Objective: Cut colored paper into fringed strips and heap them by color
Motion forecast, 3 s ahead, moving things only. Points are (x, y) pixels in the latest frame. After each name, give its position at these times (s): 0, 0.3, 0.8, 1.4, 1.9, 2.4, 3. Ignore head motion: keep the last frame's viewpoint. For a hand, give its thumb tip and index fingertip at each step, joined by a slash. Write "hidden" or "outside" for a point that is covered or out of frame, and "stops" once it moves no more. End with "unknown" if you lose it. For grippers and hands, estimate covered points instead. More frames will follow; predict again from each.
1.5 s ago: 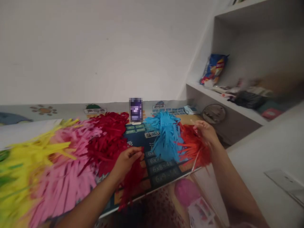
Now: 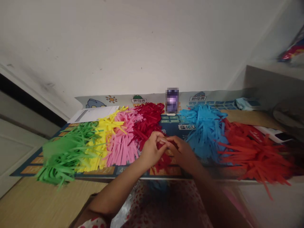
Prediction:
dark red paper tassel: (163, 161) (162, 160) (162, 159) (157, 156) (158, 157) (159, 159) (160, 164)
thin white ribbon: hidden hidden (178, 160) (170, 148) (171, 159) (170, 159) (170, 164)
left hand: (169, 145)/(163, 138) (168, 146)/(164, 138) (167, 144)/(166, 140) (158, 140)/(158, 139) (159, 141)/(157, 139) (160, 142)/(158, 141) (162, 148)/(160, 144)
right hand: (168, 142)/(165, 141) (173, 137)/(171, 142) (177, 143)/(174, 143) (169, 143)/(168, 146) (167, 144)/(166, 148) (165, 147)/(165, 152) (162, 147)/(163, 142)

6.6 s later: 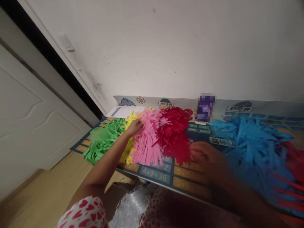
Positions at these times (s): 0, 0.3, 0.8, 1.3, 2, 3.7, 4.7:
pink fringed paper sheet: hidden hidden hidden hidden hidden (148, 134) (131, 107)
left hand: (143, 124)/(142, 125) (141, 123)/(140, 124) (140, 119)/(140, 121) (145, 124)/(144, 125) (146, 126)/(143, 127) (145, 124)/(144, 125) (124, 88)/(121, 89)

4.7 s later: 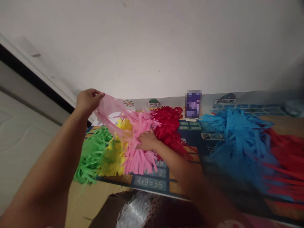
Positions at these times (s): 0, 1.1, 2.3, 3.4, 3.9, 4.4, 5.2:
pink fringed paper sheet: (115, 114) (192, 162) (195, 178) (192, 172) (193, 172) (193, 172) (195, 170)
left hand: (104, 94)/(101, 96) (197, 176)/(200, 175) (194, 195)/(201, 189) (182, 170)/(181, 172) (180, 166)/(177, 170) (180, 166)/(177, 169) (189, 183)/(188, 172)
right hand: (135, 147)/(139, 141) (282, 177)/(275, 164) (222, 197)/(207, 184) (205, 168)/(206, 171) (201, 164)/(205, 167) (201, 165)/(205, 168) (203, 174)/(204, 177)

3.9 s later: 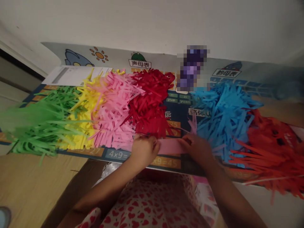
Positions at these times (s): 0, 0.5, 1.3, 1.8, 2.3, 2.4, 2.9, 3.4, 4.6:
left hand: (158, 141)/(154, 145) (158, 142)/(155, 143) (164, 158)/(165, 147) (163, 157)/(163, 150) (163, 153)/(162, 151) (162, 152)/(161, 149) (164, 150)/(161, 149) (158, 149)/(158, 147) (158, 139)/(159, 135)
right hand: (180, 139)/(182, 142) (179, 140)/(182, 142) (179, 150)/(180, 152) (178, 155)/(177, 154) (179, 158)/(179, 155) (178, 157)/(178, 154) (176, 150)/(172, 146) (181, 147)/(181, 147) (183, 137)/(187, 137)

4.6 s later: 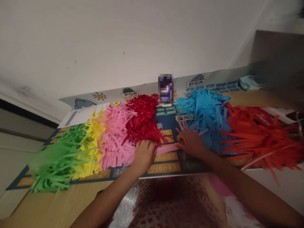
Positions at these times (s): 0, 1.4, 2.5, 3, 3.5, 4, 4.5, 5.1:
left hand: (155, 149)/(156, 146) (156, 152)/(157, 154) (155, 149)/(153, 152) (156, 151)/(158, 149) (161, 152)/(159, 151) (159, 151)/(158, 150) (155, 149)/(154, 151) (159, 150)/(162, 150)
right hand: (177, 142)/(180, 141) (170, 149)/(171, 151) (175, 146)/(179, 147) (175, 145)/(175, 146) (171, 146)/(174, 146) (166, 149)/(167, 151) (174, 145)/(177, 146) (174, 146)/(173, 147)

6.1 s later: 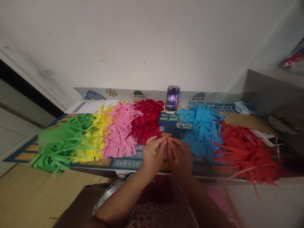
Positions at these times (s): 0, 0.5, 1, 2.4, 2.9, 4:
pink fringed paper sheet: (167, 142) (164, 162) (151, 150) (155, 150) stops
left hand: (165, 140)/(169, 138) (168, 144)/(171, 147) (161, 122)/(160, 128) (165, 130)/(166, 132) stops
right hand: (169, 148)/(165, 138) (172, 143)/(168, 144) (170, 120)/(168, 120) (167, 131)/(167, 132) (167, 132)/(166, 133) (179, 124)/(178, 125)

